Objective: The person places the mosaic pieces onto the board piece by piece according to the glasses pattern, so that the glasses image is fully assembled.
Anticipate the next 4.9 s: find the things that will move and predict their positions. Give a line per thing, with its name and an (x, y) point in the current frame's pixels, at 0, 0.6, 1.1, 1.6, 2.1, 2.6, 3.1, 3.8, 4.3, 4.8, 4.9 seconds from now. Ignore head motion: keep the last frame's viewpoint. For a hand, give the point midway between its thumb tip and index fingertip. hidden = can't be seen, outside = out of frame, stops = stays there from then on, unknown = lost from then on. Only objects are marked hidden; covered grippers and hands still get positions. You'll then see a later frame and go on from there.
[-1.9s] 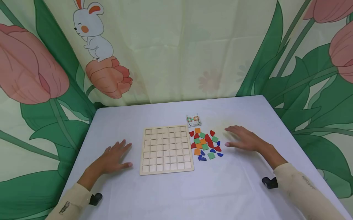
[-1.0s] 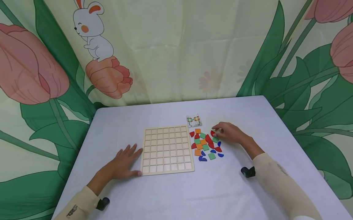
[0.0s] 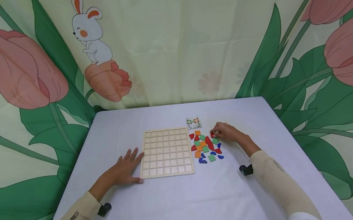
red quarter-circle mosaic piece: (213, 135) (214, 135) (213, 133) (207, 133) (198, 134) (193, 135) (189, 135) (184, 136) stops
right hand: (214, 136) (215, 136) (214, 135) (207, 135) (198, 134) (194, 136) (190, 137) (185, 137) stops

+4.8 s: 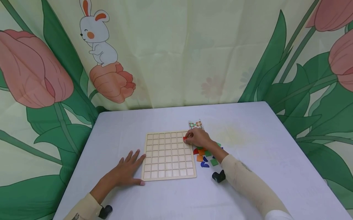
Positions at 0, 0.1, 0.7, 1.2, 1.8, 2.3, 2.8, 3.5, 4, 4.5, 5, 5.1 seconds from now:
orange square mosaic piece: (200, 136) (200, 136) (200, 136) (200, 136) (199, 136) (200, 136) (200, 136) (200, 136) (198, 137) (194, 138) (190, 139) (189, 139)
right hand: (187, 140) (187, 140) (188, 138) (201, 135) (202, 136) (201, 136) (201, 137) (201, 136) (199, 137) (197, 137) (191, 140) (190, 140)

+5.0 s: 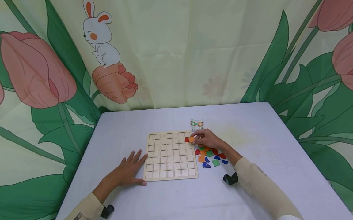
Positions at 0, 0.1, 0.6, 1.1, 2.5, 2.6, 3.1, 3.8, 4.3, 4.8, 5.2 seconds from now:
orange square mosaic piece: (191, 139) (190, 139) (186, 140) (183, 140) stops
right hand: (193, 140) (192, 140) (188, 140) (185, 140) (183, 141) (184, 140) (189, 138) (199, 140) (202, 142) stops

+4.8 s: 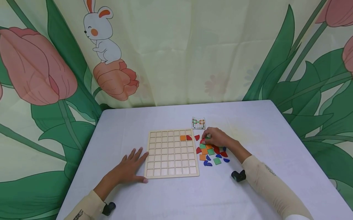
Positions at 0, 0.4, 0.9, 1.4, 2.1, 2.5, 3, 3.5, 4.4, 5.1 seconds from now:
red quarter-circle mosaic piece: (202, 141) (203, 140) (201, 140) (199, 139) (196, 139) (193, 141) (190, 139) (187, 138) (180, 136) (178, 137)
right hand: (204, 142) (204, 143) (202, 143) (199, 142) (196, 140) (193, 142) (191, 140) (188, 140) (181, 138) (180, 138)

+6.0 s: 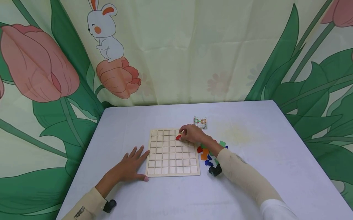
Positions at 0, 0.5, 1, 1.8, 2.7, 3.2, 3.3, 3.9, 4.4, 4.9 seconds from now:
orange square mosaic piece: hidden hidden (211, 146) (211, 147) (211, 148) (212, 148) (212, 148) (210, 147) (208, 146) (204, 145)
right hand: (181, 137) (187, 136) (200, 138) (211, 147) (212, 150) (212, 150) (213, 150) (211, 148) (209, 147) (206, 146)

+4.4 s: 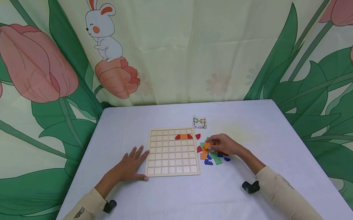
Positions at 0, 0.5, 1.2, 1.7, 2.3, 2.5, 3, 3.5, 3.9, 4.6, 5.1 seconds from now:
orange square mosaic piece: (207, 145) (203, 144) (198, 144) (193, 145) (187, 144) (186, 143) (183, 142) (178, 142) stops
right hand: (208, 147) (205, 145) (200, 145) (194, 146) (189, 145) (187, 144) (185, 143) (180, 143) stops

